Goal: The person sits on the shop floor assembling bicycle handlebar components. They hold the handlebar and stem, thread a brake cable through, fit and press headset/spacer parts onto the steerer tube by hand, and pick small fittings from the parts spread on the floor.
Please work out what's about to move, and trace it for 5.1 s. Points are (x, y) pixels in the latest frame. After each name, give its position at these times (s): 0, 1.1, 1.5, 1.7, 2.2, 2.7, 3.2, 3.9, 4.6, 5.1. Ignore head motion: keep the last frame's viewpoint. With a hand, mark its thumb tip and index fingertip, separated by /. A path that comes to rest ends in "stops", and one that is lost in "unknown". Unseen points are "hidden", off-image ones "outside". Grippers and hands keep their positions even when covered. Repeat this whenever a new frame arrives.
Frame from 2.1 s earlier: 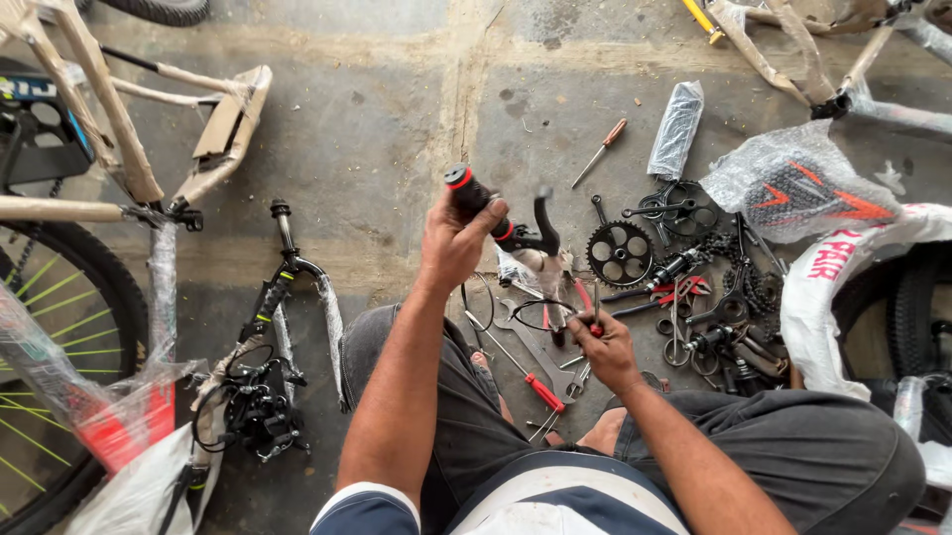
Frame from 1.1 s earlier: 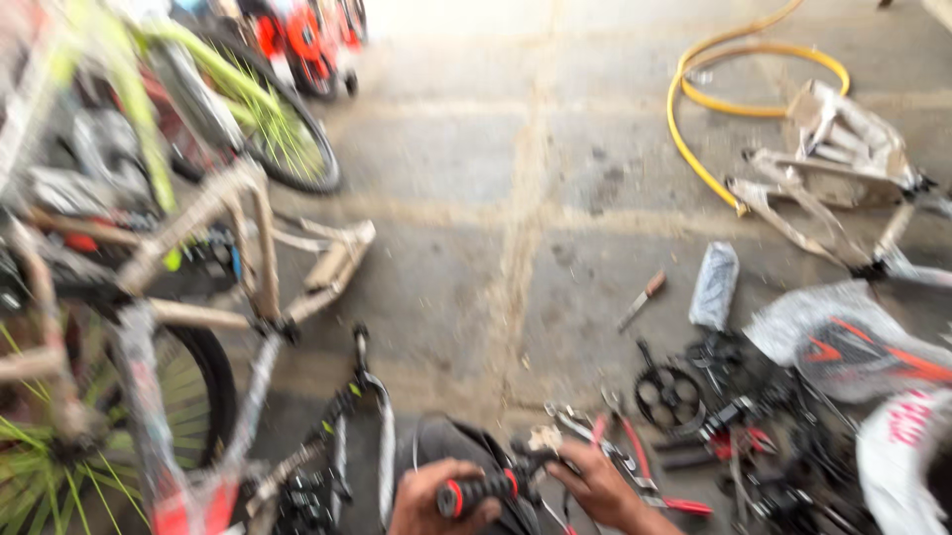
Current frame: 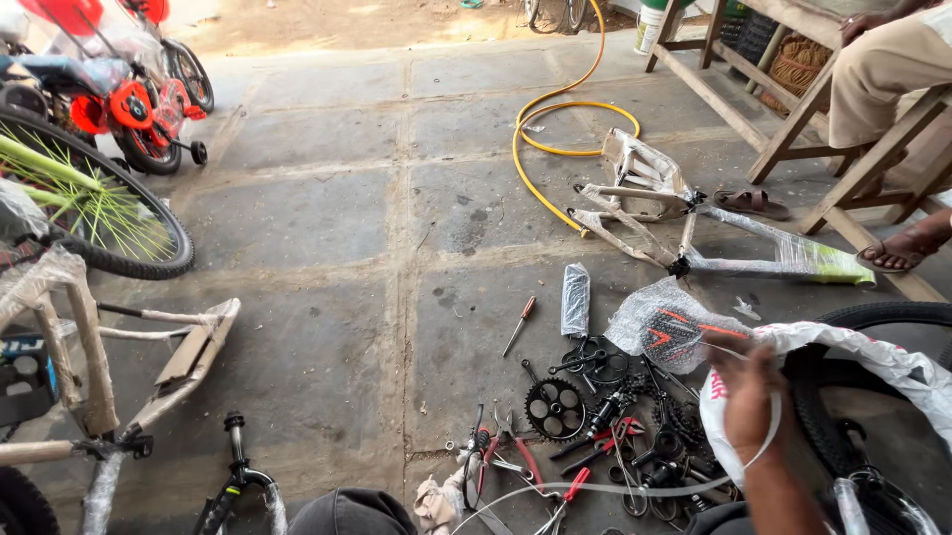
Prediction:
brake cable with black housing: (699, 484) (559, 408) (568, 407) (543, 417) (529, 447) (528, 455) hidden hidden (378, 426) (449, 418)
left hand: outside/(308, 504) (445, 418)/(451, 406) (454, 414)/(456, 386) (468, 416)/(476, 400) (483, 448)/(490, 420) (470, 446)/(484, 419) (483, 387)/(497, 366) (453, 416)/(462, 394) (434, 451)/(442, 439) (470, 484)/(485, 468)
right hand: (772, 339)/(713, 339) (517, 404)/(504, 404) (533, 413)/(537, 401) (529, 422)/(534, 411) (501, 443)/(503, 433) (515, 441)/(510, 415) (501, 430)/(493, 422) (460, 437)/(460, 434) (461, 467)/(459, 473) (477, 435)/(459, 447)

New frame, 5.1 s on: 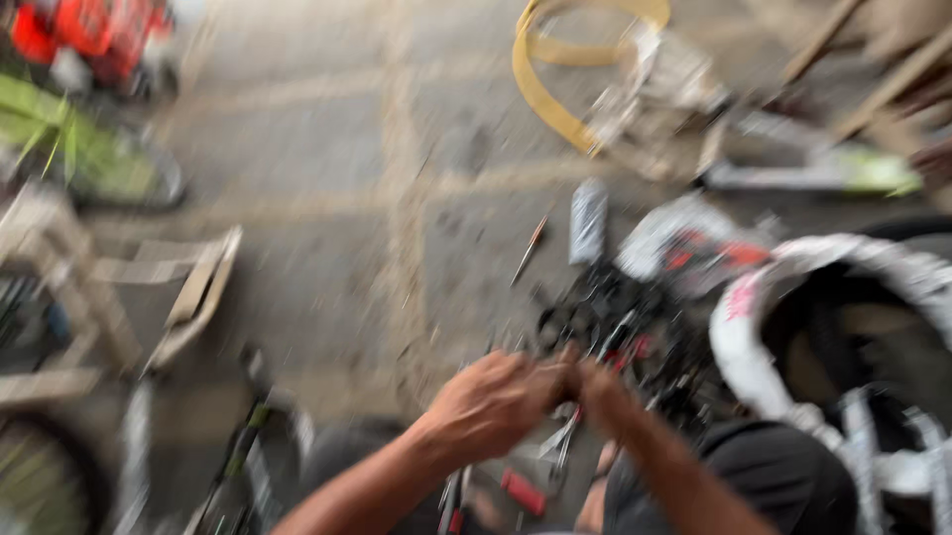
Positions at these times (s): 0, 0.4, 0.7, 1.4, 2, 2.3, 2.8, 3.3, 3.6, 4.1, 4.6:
brake cable with black housing: (492, 327) (592, 310) (619, 318) (610, 358) (600, 370) (591, 379) (561, 390) (546, 398) (536, 410) (514, 444) (493, 506)
left hand: (529, 413)/(549, 392) (571, 496)/(616, 473) (593, 491)/(605, 502) (557, 481)/(558, 497) (548, 470)/(552, 493) (539, 462)/(544, 473) (513, 467)/(515, 473) (533, 501)/(537, 520) (519, 489)/(521, 506) (493, 512)/(489, 527) outside
right hand: (534, 348)/(508, 365) (601, 343)/(583, 339) (608, 319)/(605, 298) (584, 345)/(596, 348) (561, 350)/(576, 346) (570, 355)/(581, 352) (526, 387)/(535, 384) (504, 403)/(510, 395) (490, 408)/(496, 405) (470, 442)/(476, 434) (433, 516)/(439, 512)

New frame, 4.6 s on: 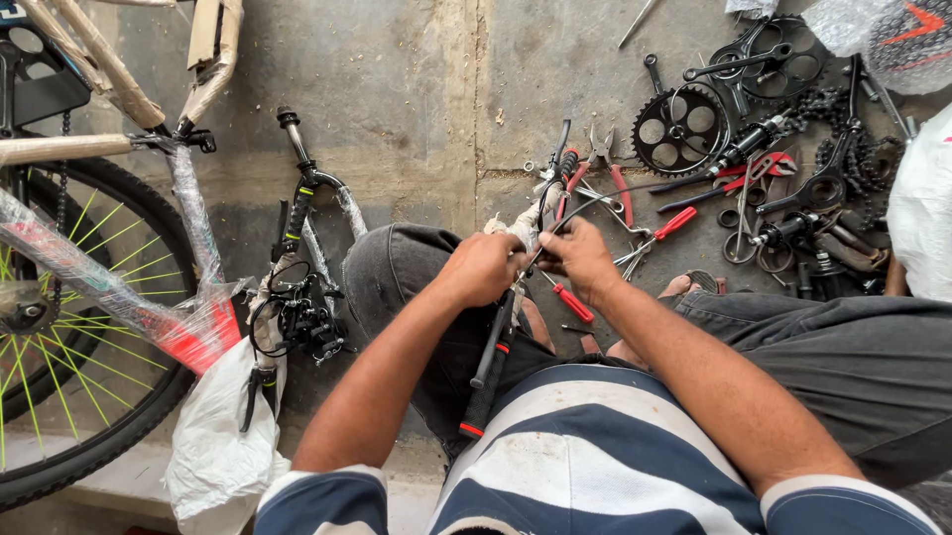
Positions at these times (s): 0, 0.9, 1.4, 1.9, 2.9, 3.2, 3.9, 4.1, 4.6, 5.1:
handlebar with black and red grips: (518, 260) (514, 279) (549, 312) stops
brake cable with black housing: (583, 208) (599, 231) (634, 181) (674, 123) (667, 128) (648, 151) (553, 258) (557, 158) (577, 137) (593, 191)
left hand: (537, 252)/(531, 246) (513, 245)/(510, 244) (613, 196)/(606, 193) (577, 180)/(584, 176) (624, 112)/(626, 66) (565, 118)/(562, 85) (542, 235)/(538, 216) (546, 229)/(535, 223) (550, 232)/(553, 226) (555, 238)/(545, 227)
right hand: (511, 202)/(518, 201) (499, 254)/(499, 265) (573, 217)/(579, 194) (776, 83)/(801, 63) (732, 173)/(741, 127) (768, 191)/(788, 158) (873, 250)/(887, 232) (744, 267)/(749, 247) (615, 193)/(594, 196) (579, 231)/(586, 221)

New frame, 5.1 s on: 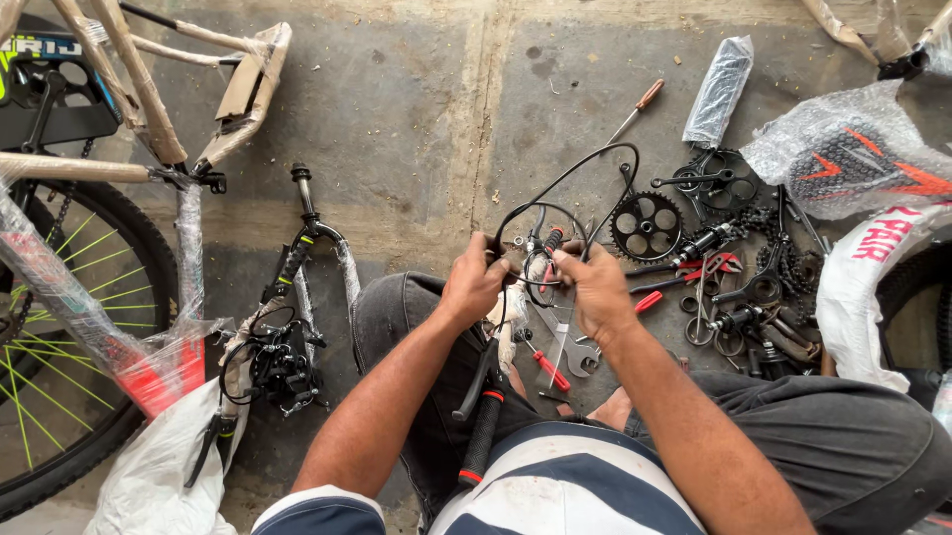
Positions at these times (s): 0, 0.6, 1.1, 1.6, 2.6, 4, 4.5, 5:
brake cable with black housing: (553, 193) (540, 185) (534, 207) (509, 193) (537, 301) (549, 226) (538, 238) (538, 243)
left hand: (513, 246)/(504, 236) (506, 248)/(497, 243) (493, 247)/(489, 243) (480, 234)/(478, 231) (517, 248)/(522, 234) (475, 227)/(473, 238) (483, 230)/(508, 202) (545, 264)/(541, 208)
right hand: (537, 225)/(545, 218) (505, 237)/(525, 239) (684, 386)/(676, 364) (704, 409)/(672, 381) (590, 222)/(530, 222) (562, 229)/(556, 234) (545, 250)/(539, 237) (553, 236)/(546, 228)

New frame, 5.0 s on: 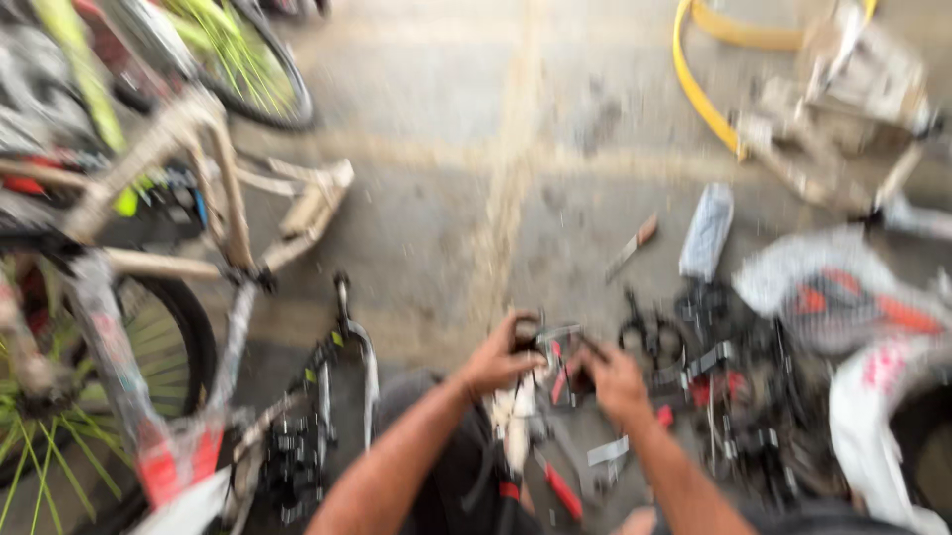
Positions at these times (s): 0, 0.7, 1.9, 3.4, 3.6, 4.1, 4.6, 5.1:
handlebar with black and red grips: (515, 416) (515, 416) (399, 340) (311, 488) (318, 475) stops
brake cable with black housing: (550, 336) (558, 390) (447, 337) (358, 475) (347, 480) (319, 492) (289, 505) (289, 505)
long red-handled screwdriver: (552, 476) (552, 476) (552, 476) (552, 476) (552, 476) (552, 476) (546, 506) (579, 476)
large flat steel spanner: (569, 459) (569, 459) (569, 459) (569, 459) (569, 459) (569, 459) (569, 459) (575, 437)
left hand: (557, 356)/(554, 305) (542, 330)/(499, 274) (412, 383)/(379, 310) (333, 522)/(310, 506) (348, 502)/(317, 483) (422, 367)/(413, 352) (540, 374)/(531, 361) (542, 376)/(533, 360)
right hand: (564, 329)/(558, 323) (553, 364)/(568, 362) (607, 450)/(626, 436) (569, 500)/(592, 479) (585, 498)/(602, 469) (605, 512)/(621, 495) outside/(529, 516) (586, 487)/(578, 473)

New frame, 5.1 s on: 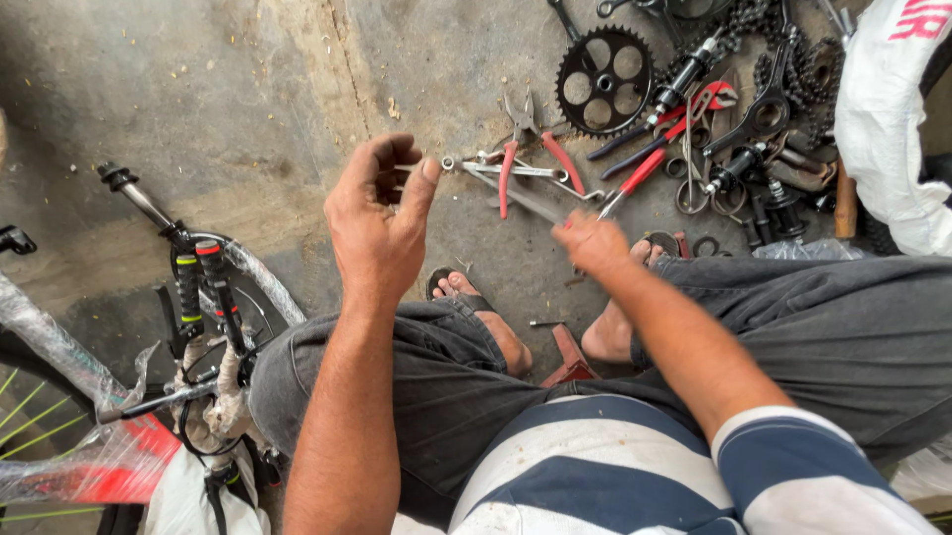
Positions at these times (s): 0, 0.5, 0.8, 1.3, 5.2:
long red-handled screwdriver: (559, 261) (614, 201) (614, 201) (614, 201) hidden
large flat steel spanner: (535, 204) (555, 205) (555, 205) (555, 205) hidden
small steel spanner: (593, 239) (593, 239) (586, 241) (566, 251) hidden
left hand: (438, 145)/(409, 117) (441, 145)/(412, 116) (441, 155)/(414, 129) (455, 168)/(428, 141) (600, 220)/(585, 172)
right hand: (565, 238)/(551, 225) (567, 280)/(562, 271) (543, 295)/(549, 287) (532, 320)/(525, 314) outside

